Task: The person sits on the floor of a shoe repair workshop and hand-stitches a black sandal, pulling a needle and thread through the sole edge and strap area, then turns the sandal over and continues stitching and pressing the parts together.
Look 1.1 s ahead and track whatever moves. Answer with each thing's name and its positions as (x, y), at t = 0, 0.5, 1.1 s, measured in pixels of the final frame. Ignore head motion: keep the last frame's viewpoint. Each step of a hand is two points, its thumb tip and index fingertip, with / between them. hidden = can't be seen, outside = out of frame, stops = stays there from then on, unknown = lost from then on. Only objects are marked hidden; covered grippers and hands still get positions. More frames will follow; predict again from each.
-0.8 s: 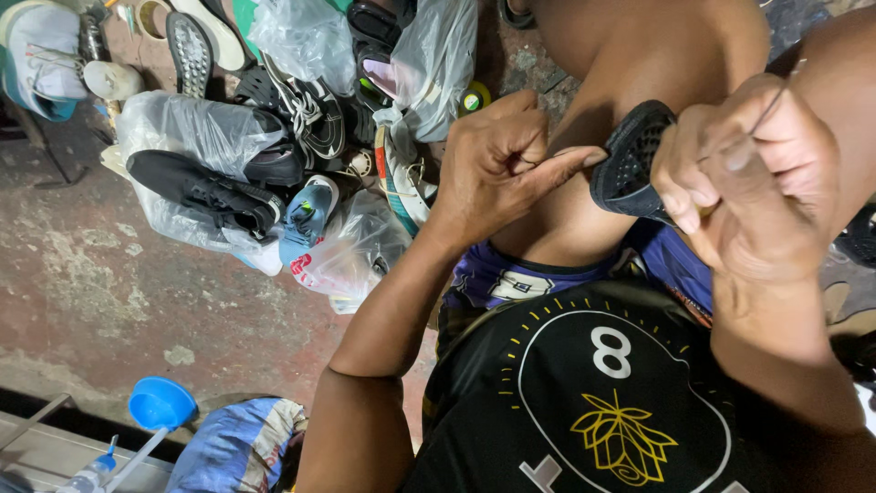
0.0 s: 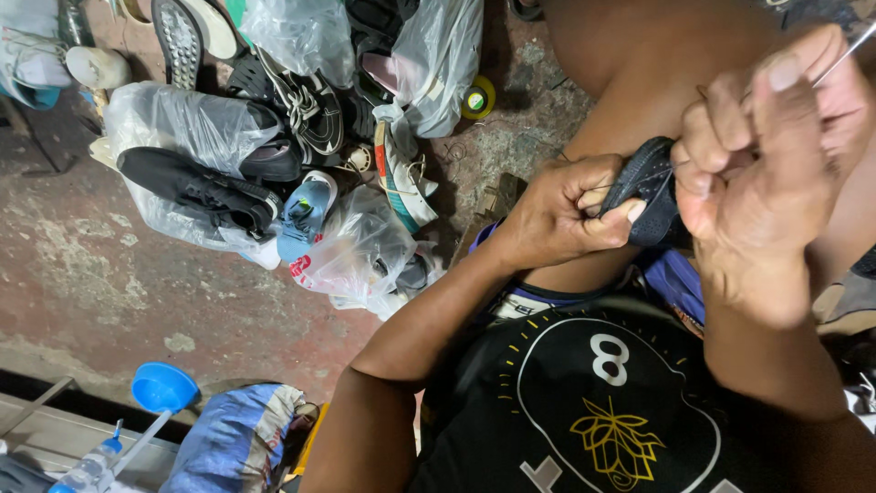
black sandal: (652, 192) (650, 198) (819, 170)
stitching needle with thread: (840, 59) (848, 40) hidden
left hand: (636, 215)/(603, 209) (618, 208)/(579, 179) (679, 177)/(694, 99)
right hand: (788, 65)/(771, 118) (790, 69)/(778, 117) outside

